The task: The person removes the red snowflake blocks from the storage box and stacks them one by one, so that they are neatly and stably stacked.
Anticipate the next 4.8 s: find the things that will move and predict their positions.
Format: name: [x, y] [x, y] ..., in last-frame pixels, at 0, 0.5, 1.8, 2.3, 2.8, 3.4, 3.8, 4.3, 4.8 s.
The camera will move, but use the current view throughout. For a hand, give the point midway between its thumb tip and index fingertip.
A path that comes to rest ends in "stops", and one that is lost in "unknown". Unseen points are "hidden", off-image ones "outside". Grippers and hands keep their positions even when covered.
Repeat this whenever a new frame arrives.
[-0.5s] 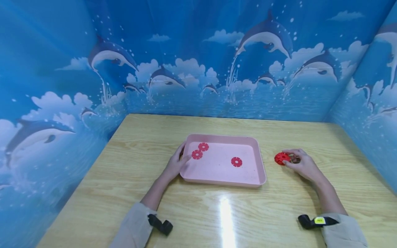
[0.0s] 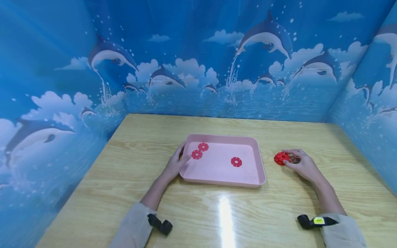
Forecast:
right hand: [283, 156] [283, 156] [283, 156] [283, 156] [282, 156] [282, 157] [283, 152] [254, 145] [215, 145]

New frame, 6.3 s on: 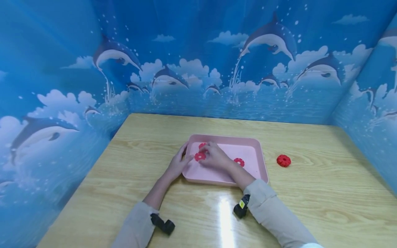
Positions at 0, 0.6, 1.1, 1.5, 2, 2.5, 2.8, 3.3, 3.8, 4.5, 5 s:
red snowflake block: [200, 156] [204, 155] [219, 154] [233, 154] [252, 153] [274, 153] [283, 154] [289, 156] [287, 157] stops
right hand: [198, 157] [202, 155] [219, 155] [232, 155] [253, 154] [274, 154] [283, 155] [289, 156] [287, 157] stops

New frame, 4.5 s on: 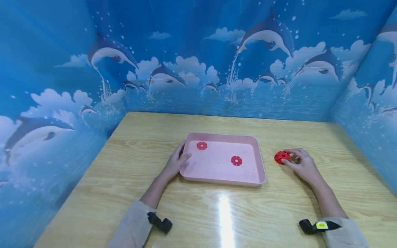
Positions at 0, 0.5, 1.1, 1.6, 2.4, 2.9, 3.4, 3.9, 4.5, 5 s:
right hand: [284, 155] [283, 155] [283, 156] [283, 156] [275, 146] [234, 146] [208, 142] [202, 145] stops

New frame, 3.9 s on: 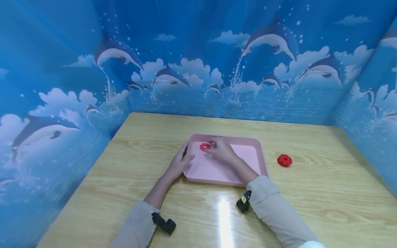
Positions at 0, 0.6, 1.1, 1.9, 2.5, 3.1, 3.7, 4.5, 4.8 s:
red snowflake block: [205, 147] [205, 147] [205, 147] [216, 145] [237, 148] [260, 148] [286, 151] [288, 156] [288, 157]
right hand: [205, 147] [206, 147] [206, 148] [216, 145] [238, 150] [262, 149] [289, 152] [291, 157] [290, 158]

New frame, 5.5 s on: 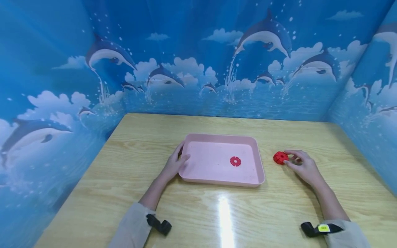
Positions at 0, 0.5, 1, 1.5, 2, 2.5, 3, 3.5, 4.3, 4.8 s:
right hand: [284, 156] [285, 156] [285, 156] [285, 155] [267, 151] [242, 153] [236, 159] [235, 162] [235, 162] [236, 159]

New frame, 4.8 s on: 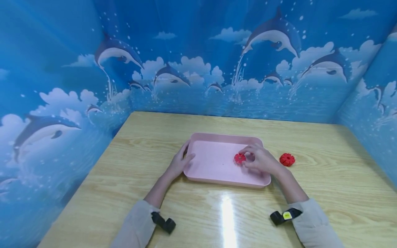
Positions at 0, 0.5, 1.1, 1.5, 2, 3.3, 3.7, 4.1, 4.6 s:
red snowflake block: [240, 158] [248, 155] [269, 154] [284, 154] [291, 155] [289, 157] stops
right hand: [241, 160] [250, 157] [270, 155] [286, 155] [293, 155] [292, 158] stops

